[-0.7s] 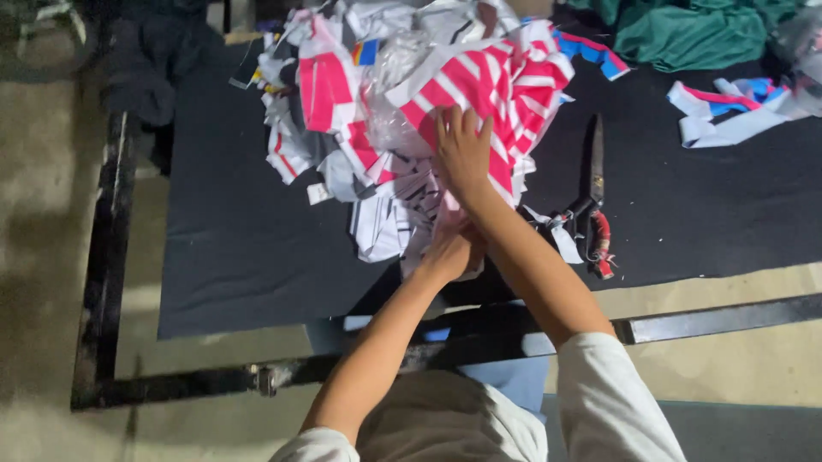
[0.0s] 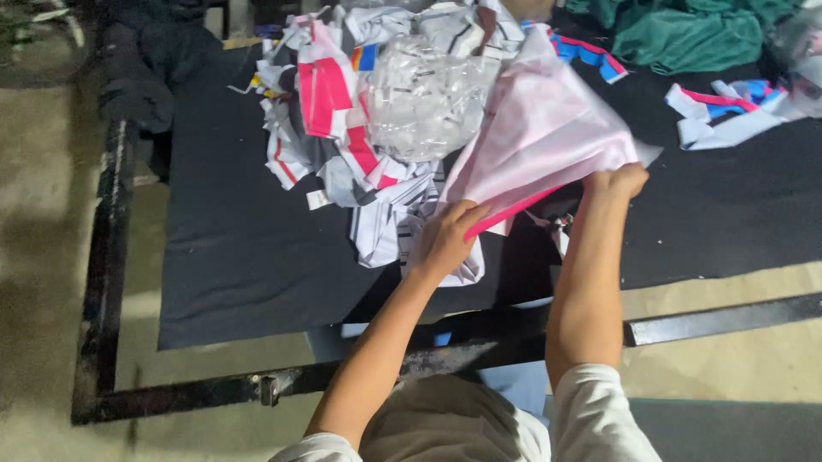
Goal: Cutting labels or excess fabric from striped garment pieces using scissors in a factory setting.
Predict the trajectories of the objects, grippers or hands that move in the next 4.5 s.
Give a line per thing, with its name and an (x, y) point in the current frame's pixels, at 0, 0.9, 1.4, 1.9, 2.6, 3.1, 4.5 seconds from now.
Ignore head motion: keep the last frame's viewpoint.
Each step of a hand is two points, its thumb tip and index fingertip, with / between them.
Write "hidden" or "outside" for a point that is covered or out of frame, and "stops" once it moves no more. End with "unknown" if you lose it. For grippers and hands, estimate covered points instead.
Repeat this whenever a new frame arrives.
pink and white striped fabric piece: (539, 139) (503, 145) (418, 120) (444, 119) stops
large scissors with cloth-wrapped handles: (565, 223) (565, 223) (565, 223) (565, 223) (565, 223) (565, 223) (574, 204)
left hand: (475, 231)/(491, 213) (440, 211)/(447, 193) (428, 197)/(420, 198) (449, 195)/(443, 187) (453, 195)/(435, 187) (448, 204)/(432, 181) (428, 183)/(418, 167)
right hand: (598, 123)/(594, 118) (654, 27)/(671, 20) (424, 63)/(435, 31) (460, 207)/(464, 192) (477, 196)/(483, 193) (539, 181)/(552, 175) (550, 220)/(555, 212)

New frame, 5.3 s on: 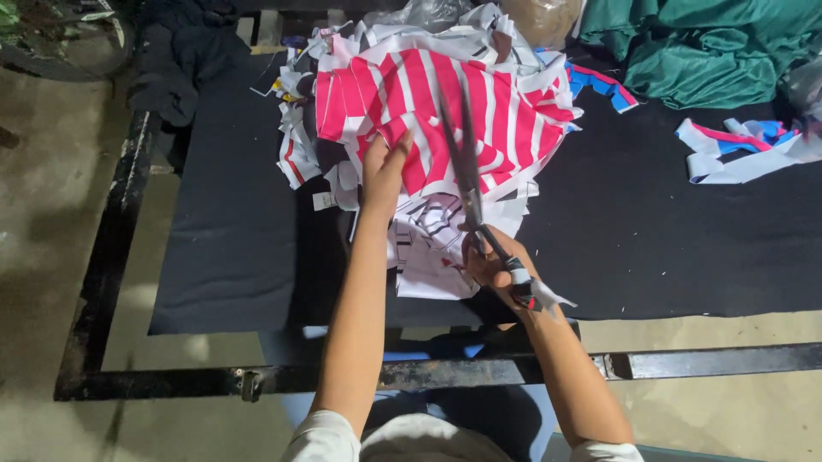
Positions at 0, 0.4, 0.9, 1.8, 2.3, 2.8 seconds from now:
large scissors with cloth-wrapped handles: (473, 205) (456, 211) (457, 212) (463, 229) (467, 230) (470, 230)
left hand: (412, 127)/(416, 131) (401, 117)/(406, 104) (401, 115)/(404, 95) (427, 131)/(424, 122) (439, 139)/(438, 135) (448, 152)/(446, 137)
right hand: (494, 278)/(478, 246) (465, 274)/(449, 253) (469, 276)/(456, 256) (469, 301)/(459, 302) (473, 307)/(463, 293) (482, 294)/(458, 256)

